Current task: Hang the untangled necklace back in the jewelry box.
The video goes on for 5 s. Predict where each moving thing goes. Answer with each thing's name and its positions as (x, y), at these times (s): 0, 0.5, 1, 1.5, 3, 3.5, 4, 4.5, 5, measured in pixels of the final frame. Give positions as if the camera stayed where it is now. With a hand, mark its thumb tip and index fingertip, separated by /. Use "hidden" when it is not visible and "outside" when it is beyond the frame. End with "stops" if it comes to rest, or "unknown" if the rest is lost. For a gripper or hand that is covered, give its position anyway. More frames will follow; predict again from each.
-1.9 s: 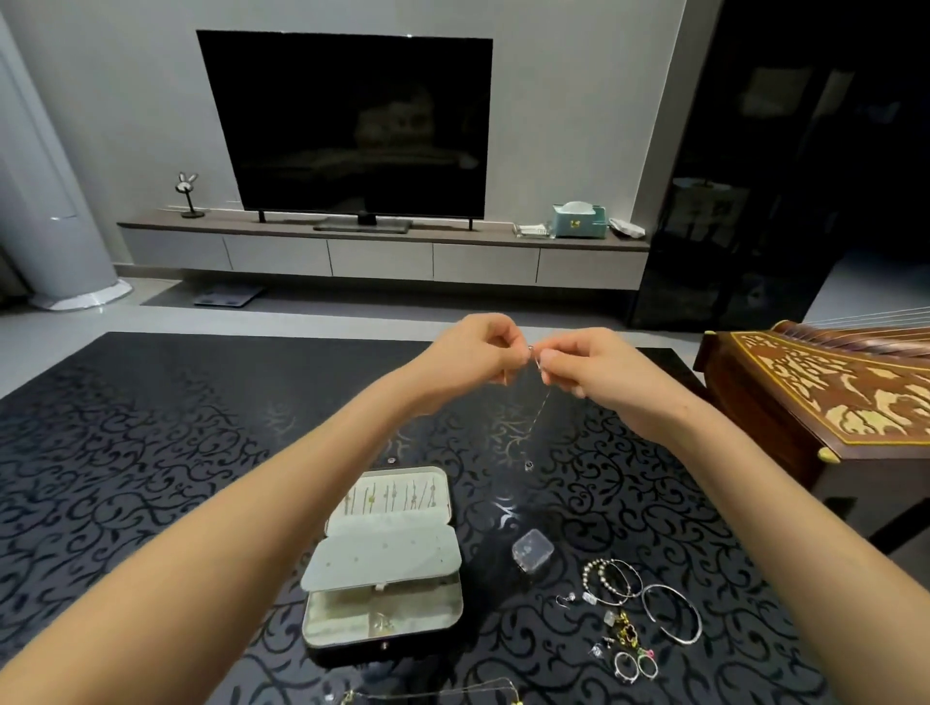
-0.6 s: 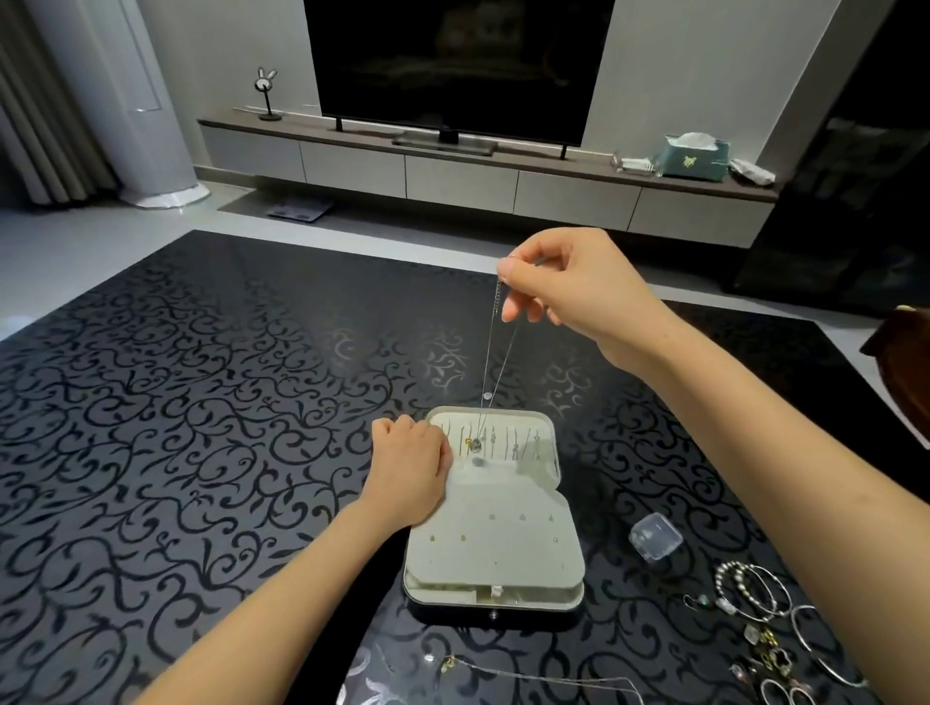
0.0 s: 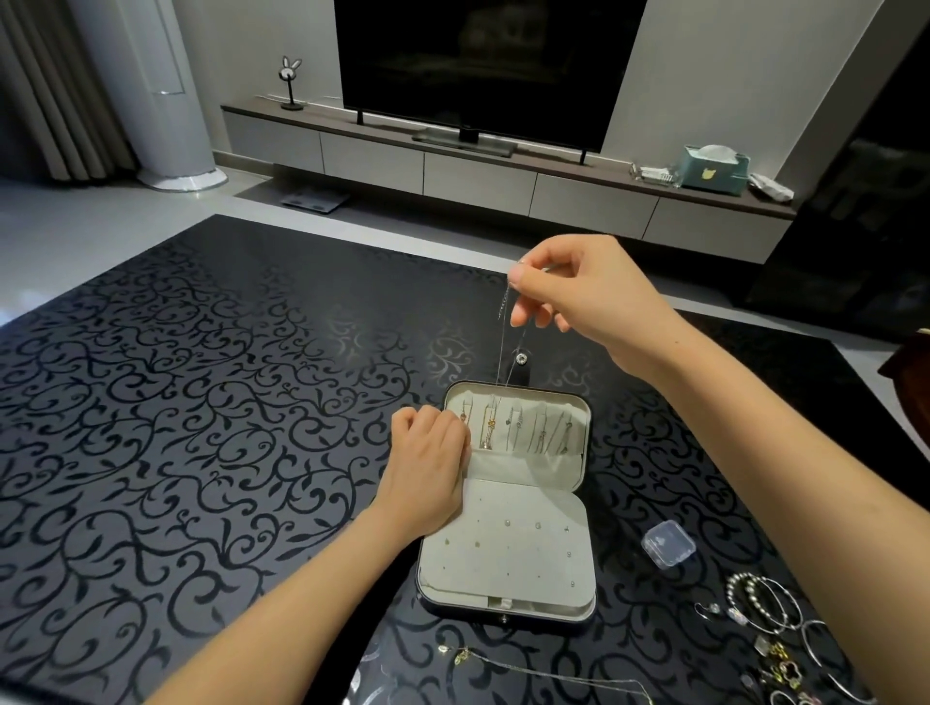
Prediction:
silver pendant necklace: (507, 363) (490, 417) (490, 384) (492, 415) (484, 426) (485, 427) stops
left hand: (452, 443)/(452, 450) (458, 439)/(455, 447) (455, 436)/(454, 450) (457, 437)/(453, 449) (458, 441)/(456, 448) (458, 441)/(458, 447) (476, 445)/(478, 413) (472, 444)/(478, 424) (468, 453)/(478, 454)
right hand: (510, 267)/(508, 287) (490, 363)/(490, 377) (497, 298)/(492, 311) (500, 364)/(495, 376) (489, 395)/(503, 413) (482, 381)/(502, 362) (476, 407)/(502, 366) (478, 430)/(496, 370) (488, 441)/(497, 367)

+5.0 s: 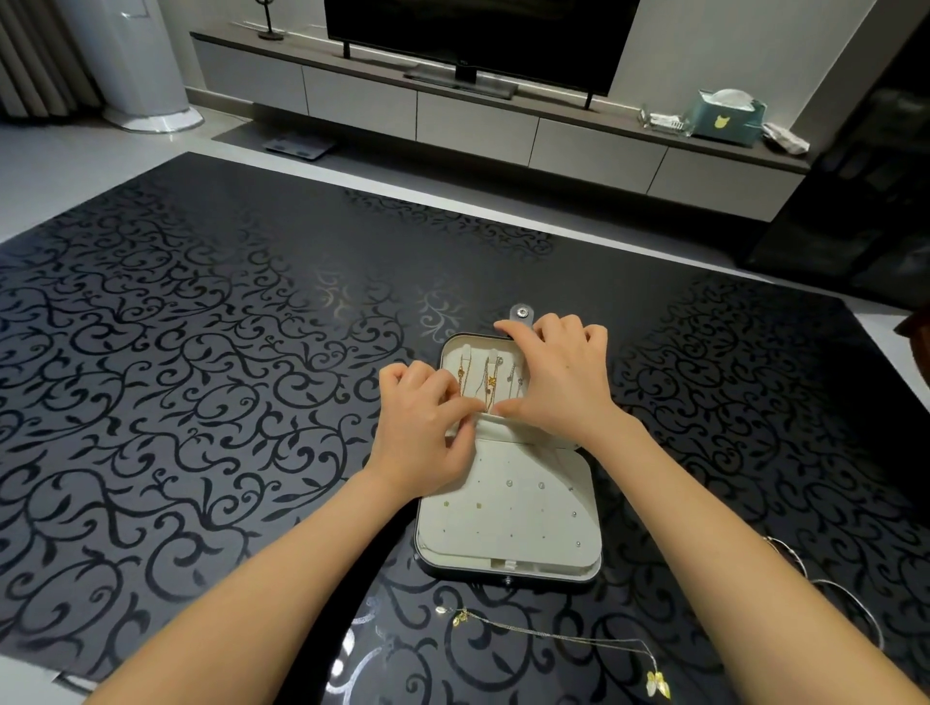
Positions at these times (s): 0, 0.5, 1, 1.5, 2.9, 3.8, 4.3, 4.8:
jewelry box with white lining: (510, 456) (512, 466) (515, 479) (543, 548) (543, 548) (510, 471) (509, 465) (511, 458)
gold butterfly pendant necklace: (559, 637) (559, 637) (559, 637) (606, 650) (660, 652) (627, 335) (548, 339) (527, 320)
left hand: (467, 410)/(478, 411) (452, 414)/(475, 418) (457, 416)/(468, 413) (407, 441)/(419, 429) (733, 557)/(715, 543) (468, 403)/(486, 418) (489, 405)/(493, 415) (488, 419)/(495, 421)
right hand: (489, 398)/(499, 319) (514, 385)/(505, 335) (547, 570)/(545, 574) (453, 592)/(449, 581) (751, 517)/(731, 540) (652, 194)/(628, 223) (564, 224)/(547, 247) (553, 210)/(536, 230)

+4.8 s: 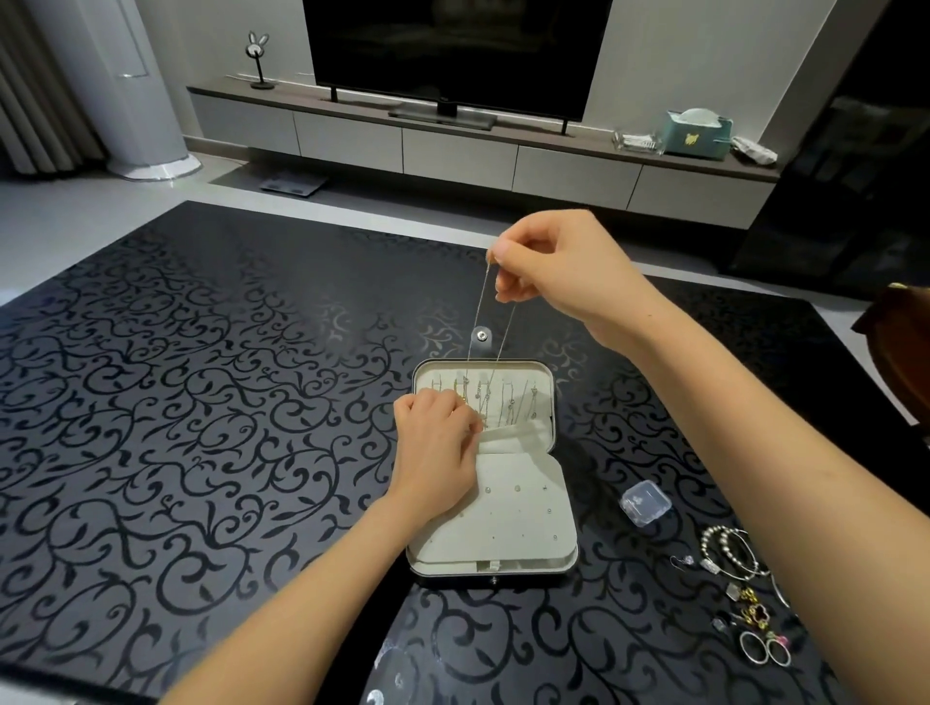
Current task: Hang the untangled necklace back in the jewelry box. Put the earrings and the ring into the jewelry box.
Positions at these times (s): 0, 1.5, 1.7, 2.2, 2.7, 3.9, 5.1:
jewelry box with white lining: (491, 468) (492, 468) (495, 466) (494, 469) (500, 500) (512, 539) (512, 519)
gold butterfly pendant necklace: (487, 342) (484, 397) (488, 401) (491, 406) (505, 433) (525, 479) hidden
small clear plastic case: (645, 503) (645, 503) (645, 503) (645, 503) (645, 503) (628, 610) (554, 642)
left hand: (467, 432)/(473, 434) (463, 439)/(471, 434) (466, 436)/(473, 436) (470, 438)/(479, 439) (481, 468)/(493, 470) (513, 539)/(507, 519) (461, 491)/(463, 449)
right hand: (499, 246)/(487, 263) (473, 359)/(498, 324) (482, 373)/(489, 357) (482, 388)/(493, 354) (503, 403)/(510, 386) (597, 615)/(630, 590) (587, 670)/(583, 675)

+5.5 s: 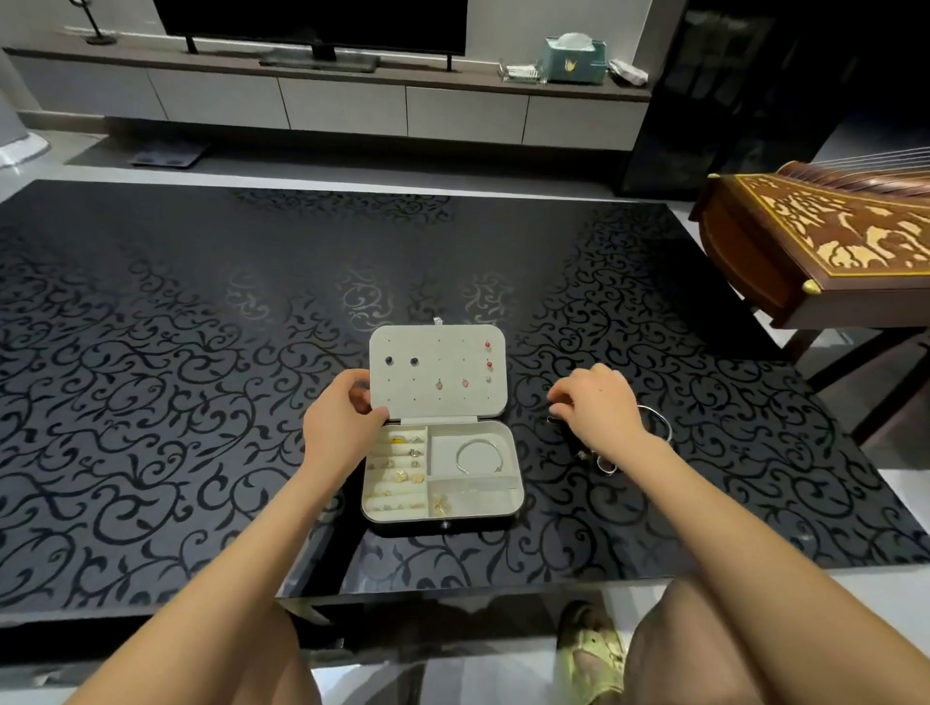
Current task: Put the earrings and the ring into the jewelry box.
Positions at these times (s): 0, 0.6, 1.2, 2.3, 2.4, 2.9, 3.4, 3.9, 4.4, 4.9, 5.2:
silver drop earring: (554, 419) (540, 405) (543, 408) (459, 338) (457, 339) (454, 337) (464, 352) stops
silver drop earring: (583, 455) (583, 455) (583, 455) (583, 455) (583, 455) (583, 455) (583, 455) (583, 455) (577, 455) (516, 369) (477, 357)
left hand: (385, 408)/(379, 379) (403, 337)/(394, 329) (413, 330)/(414, 316) (445, 330)/(457, 339) (446, 330)/(458, 338) (467, 329)/(456, 343) (475, 340)/(464, 346) (470, 324)/(469, 332) (436, 337)/(454, 317) (471, 358)/(474, 345) (484, 356)/(474, 351)
right hand: (545, 396)/(545, 389) (546, 399)/(542, 401) (546, 401)/(549, 411) (482, 348)/(474, 356) (480, 351)/(471, 358) (483, 341)/(474, 353) (531, 361)/(522, 366) (576, 403)/(577, 402) (566, 451)/(571, 442) (515, 365)/(510, 366) (481, 353)/(475, 352)

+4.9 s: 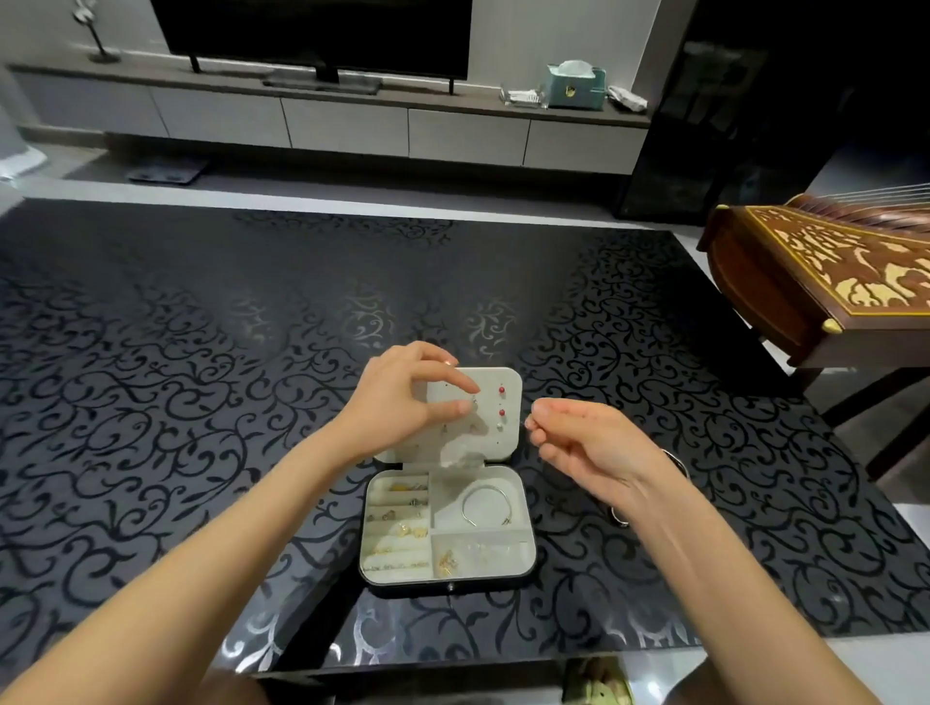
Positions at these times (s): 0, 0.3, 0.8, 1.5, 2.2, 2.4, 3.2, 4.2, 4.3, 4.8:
silver drop earring: (529, 416) (487, 403) (462, 407) (465, 404) (451, 388) (450, 387) (450, 402) hidden hidden hidden
silver stud earring: (588, 459) (588, 459) (588, 459) (588, 459) (588, 459) (588, 459) (587, 460) (437, 405) (435, 404) (429, 398)
left hand: (482, 404)/(485, 391) (497, 407)/(485, 398) (469, 395)/(463, 402) (465, 393)/(469, 398) (428, 366)/(441, 363) (437, 370)/(443, 365) (444, 360)/(445, 358) (434, 394)/(443, 398) (431, 393)/(440, 401) (428, 386)/(430, 403)
right hand: (527, 412)/(523, 414) (491, 398)/(485, 396) (487, 409)/(491, 398) (472, 399)/(469, 409) (459, 391)/(451, 408) (455, 392)/(449, 413) (592, 452)/(592, 447) (433, 405)/(424, 396) (431, 406)/(419, 397) (426, 398)/(411, 400)

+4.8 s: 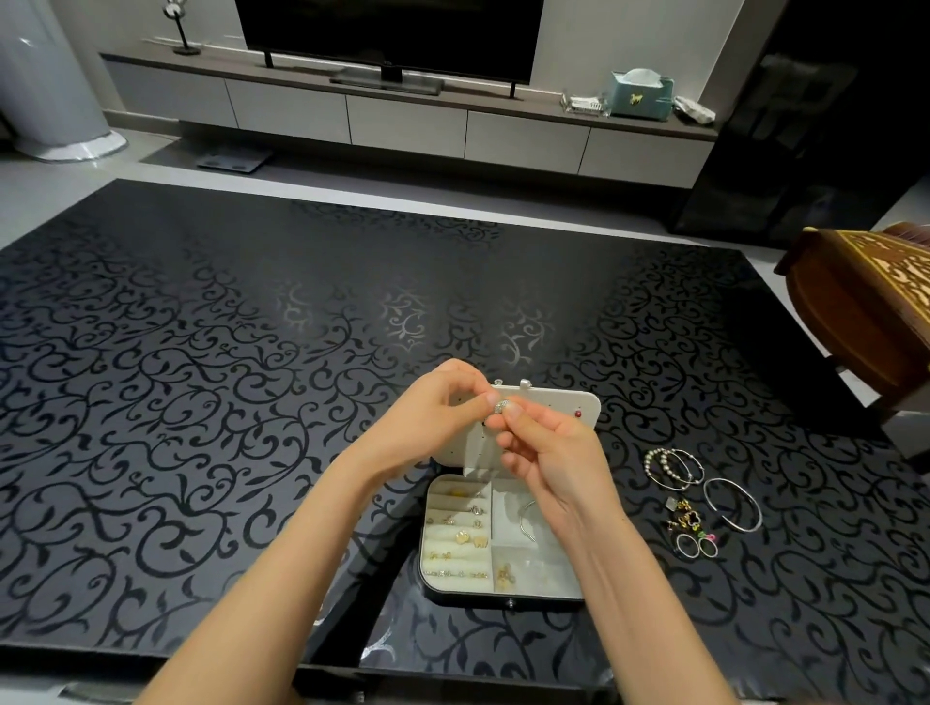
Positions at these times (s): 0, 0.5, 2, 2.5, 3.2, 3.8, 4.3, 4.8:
silver stud earring: (501, 406) (499, 406) (488, 389) (494, 439) (492, 458) (492, 459) (491, 460) (495, 453)
left hand: (503, 394)/(504, 411) (488, 373)/(493, 395) (483, 372)/(484, 394) (472, 405)/(472, 411) (490, 445)/(494, 453) (497, 446)/(493, 454) (492, 447)/(490, 449) (503, 435)/(494, 447)
right hand: (500, 406)/(486, 406) (503, 404)/(495, 411) (490, 394)/(508, 390) (497, 424)/(512, 427) (506, 434)/(512, 443) stops

